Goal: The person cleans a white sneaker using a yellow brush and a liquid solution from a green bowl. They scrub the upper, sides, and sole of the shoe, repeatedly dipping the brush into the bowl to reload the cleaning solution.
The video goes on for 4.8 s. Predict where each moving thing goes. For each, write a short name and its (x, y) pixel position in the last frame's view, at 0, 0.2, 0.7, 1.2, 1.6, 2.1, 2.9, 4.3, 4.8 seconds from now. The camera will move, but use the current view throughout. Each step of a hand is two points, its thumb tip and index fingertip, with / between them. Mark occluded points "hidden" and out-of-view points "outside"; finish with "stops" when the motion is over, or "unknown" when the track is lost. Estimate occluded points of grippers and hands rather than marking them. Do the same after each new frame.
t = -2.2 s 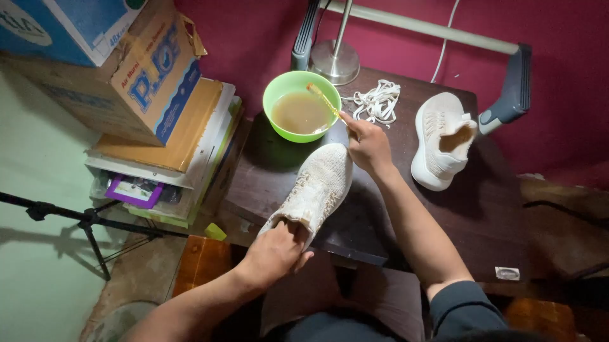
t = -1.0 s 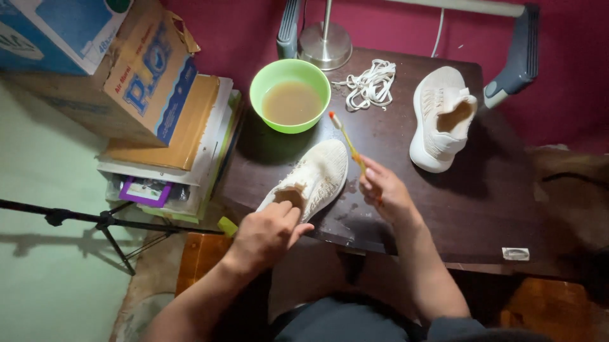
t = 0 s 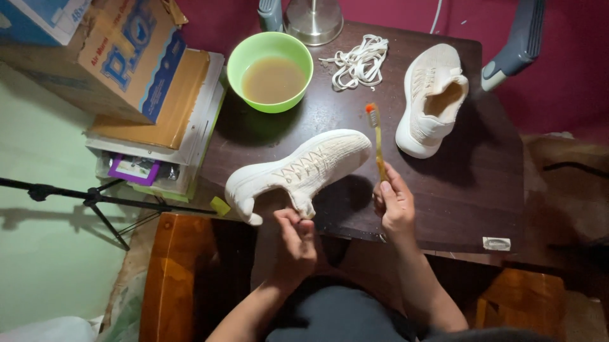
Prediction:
white knit sneaker: (297, 174) (299, 183) (292, 171) (304, 163) (302, 162) (306, 164) (299, 158) (299, 164) (296, 157)
yellow toothbrush: (378, 145) (367, 137) (335, 168) (294, 199) (331, 176) (311, 205) (313, 189) (309, 198) (311, 190)
left hand: (308, 221)/(296, 224) (273, 195)/(287, 210) (241, 218)/(292, 179) (263, 206)/(278, 175) (275, 201)/(304, 175) (298, 218)/(312, 184) (277, 216)/(288, 186) (288, 211)/(293, 188) (273, 215)/(279, 171)
right hand: (384, 184)/(383, 162) (373, 177)/(373, 155) (350, 210)/(346, 182) (331, 245)/(313, 219) (355, 227)/(339, 200) (347, 245)/(330, 219) (351, 221)/(336, 201) (341, 240)/(320, 208) (346, 217)/(331, 196)

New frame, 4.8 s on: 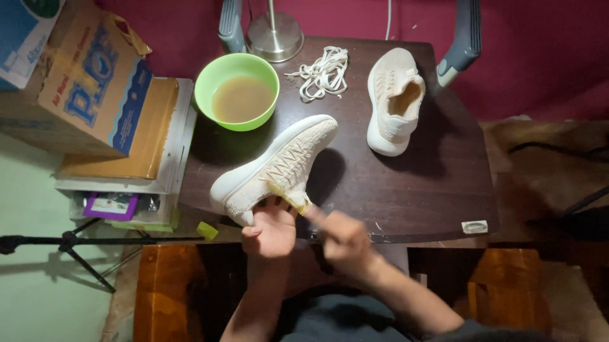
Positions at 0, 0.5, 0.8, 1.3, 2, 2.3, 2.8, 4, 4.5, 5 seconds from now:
yellow toothbrush: (292, 200) (306, 171) (324, 152) (326, 153) (299, 184) (317, 167) (314, 169) (288, 179) (281, 204) (272, 217)
left hand: (258, 231)/(259, 186) (242, 230)/(255, 186) (241, 227)/(254, 192) (235, 224)/(243, 186) (235, 220)/(242, 174) (234, 218)/(243, 175) (228, 213)/(243, 173) (224, 207)/(240, 175) (235, 222)/(258, 191) (235, 228)/(255, 195)
right hand: (330, 223)/(312, 204) (339, 196)/(325, 177) (341, 186)/(329, 168) (344, 184)/(332, 170) (336, 204)/(321, 188) (342, 197)/(323, 181) (342, 197)/(328, 179) (332, 205)/(312, 183) (325, 229)/(301, 205) (319, 242)/(295, 220)

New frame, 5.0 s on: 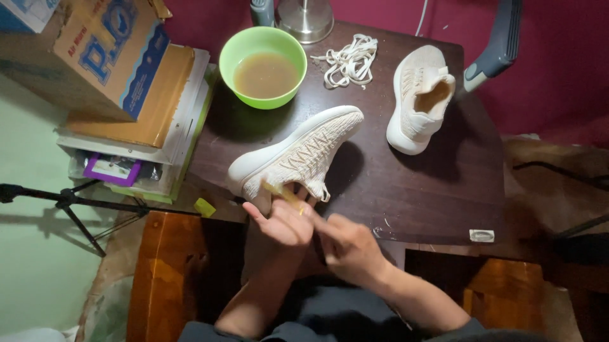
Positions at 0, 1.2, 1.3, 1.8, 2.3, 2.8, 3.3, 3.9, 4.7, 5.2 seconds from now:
white knit sneaker: (294, 156) (294, 146) (294, 145) (296, 144) (298, 142) (298, 141) (295, 140) (288, 152) (296, 155) (289, 152)
yellow toothbrush: (287, 197) (338, 152) (322, 167) (342, 139) (341, 139) (342, 138) (307, 154) (276, 73) (294, 59) (287, 60)
left hand: (245, 204)/(269, 174) (233, 185)/(264, 152) (231, 181)/(263, 150) (232, 178)/(263, 151) (237, 179)/(268, 151) (237, 177)/(266, 150) (237, 178)/(264, 149) (284, 173)/(287, 170) (333, 202)/(313, 191) (308, 168)/(300, 168)
right hand: (332, 228)/(311, 203) (367, 181)/(355, 163) (356, 188)/(344, 173) (363, 177)/(354, 155) (358, 179)/(351, 154) (358, 176)/(353, 152) (339, 176)/(326, 156) (291, 79)/(293, 78) (316, 76)/(302, 67) (311, 81)/(297, 71)

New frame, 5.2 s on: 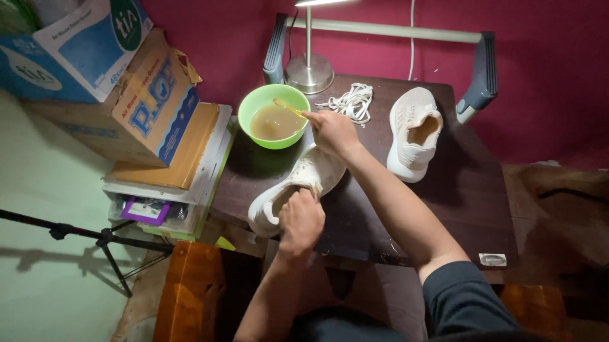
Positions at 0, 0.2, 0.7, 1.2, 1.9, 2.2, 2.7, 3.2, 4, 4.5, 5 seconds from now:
white knit sneaker: (298, 186) (298, 188) (301, 190) (305, 187) (309, 184) stops
yellow toothbrush: (293, 110) (291, 109) (301, 102) (348, 173) (353, 175) (345, 184) (362, 163) (368, 161) (338, 193) (328, 202) (337, 190)
left hand: (315, 199)/(309, 200) (318, 195)/(309, 203) (333, 203)/(317, 212) (333, 210)/(318, 219) (325, 210)/(311, 216) (325, 208)/(312, 215) (319, 201)/(305, 208) (318, 202)/(306, 209) (314, 213)/(306, 212) stops
right hand: (314, 125)/(302, 118) (314, 131)/(300, 116) (321, 128)/(308, 110) (372, 208)/(358, 190) (372, 200)/(364, 182) (371, 208)/(359, 188) (374, 201)/(366, 180) (375, 196)/(373, 176) (355, 229)/(349, 206) (365, 226)/(349, 206) (368, 222)/(352, 202)

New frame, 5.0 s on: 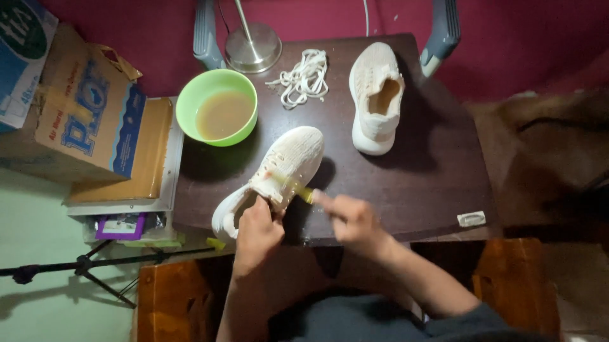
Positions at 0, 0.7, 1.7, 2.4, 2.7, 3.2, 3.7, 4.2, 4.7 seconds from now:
white knit sneaker: (273, 180) (269, 175) (262, 175) (261, 175) (265, 181) (263, 176) (264, 178) (269, 187) (269, 184)
yellow toothbrush: (297, 188) (277, 206) (288, 173) (312, 145) (317, 132) (296, 167) (287, 175) (299, 178) (294, 180)
left hand: (279, 214)/(268, 213) (249, 205)/(255, 189) (258, 207)/(254, 210) (250, 205)/(254, 197) (257, 208)/(258, 203) (261, 218)/(263, 217) (266, 216)/(263, 207) (289, 225)/(283, 220) (280, 220)/(275, 216)
right hand: (335, 216)/(315, 199) (325, 229)/(305, 205) (327, 198)/(310, 176) (332, 180)/(320, 160) (338, 164)/(328, 145) (337, 186)/(321, 167) (325, 199)/(308, 179) (339, 197)/(320, 180) (335, 203)/(316, 184)

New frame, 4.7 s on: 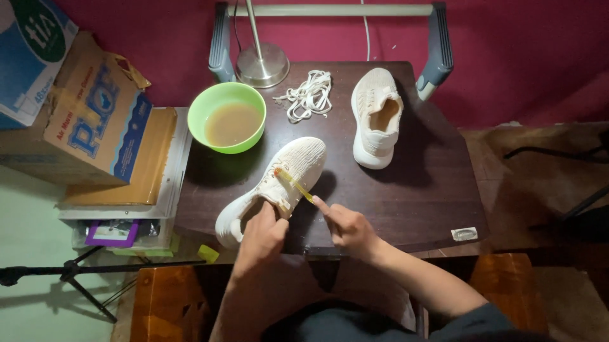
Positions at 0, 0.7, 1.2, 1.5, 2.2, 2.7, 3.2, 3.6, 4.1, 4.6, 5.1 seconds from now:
white knit sneaker: (275, 189) (268, 182) (274, 184) (267, 190) (273, 192) (272, 199) (269, 200) (268, 200) (278, 198) (272, 193) (265, 191)
yellow toothbrush: (298, 187) (310, 177) (257, 107) (247, 120) (256, 123) (251, 118) (245, 122) (246, 115) (286, 205) (289, 213) (320, 155)
left hand: (284, 224)/(279, 220) (257, 213)/(253, 213) (273, 214)/(267, 205) (276, 202)/(273, 205) (269, 214)/(261, 202) (269, 216)/(254, 209) (265, 211)/(251, 206) (267, 214)/(252, 206) (258, 215)/(268, 206) (242, 212)/(259, 189) (247, 202)/(247, 176)
right hand: (337, 210)/(319, 191) (340, 200)/(326, 181) (282, 121)/(271, 113) (261, 122)/(264, 117) (279, 136)/(265, 119) (281, 132)/(262, 121) (273, 135)/(252, 122) (272, 135)/(257, 118) (318, 239)/(307, 215) (322, 243)/(307, 221) (345, 194)/(326, 172)

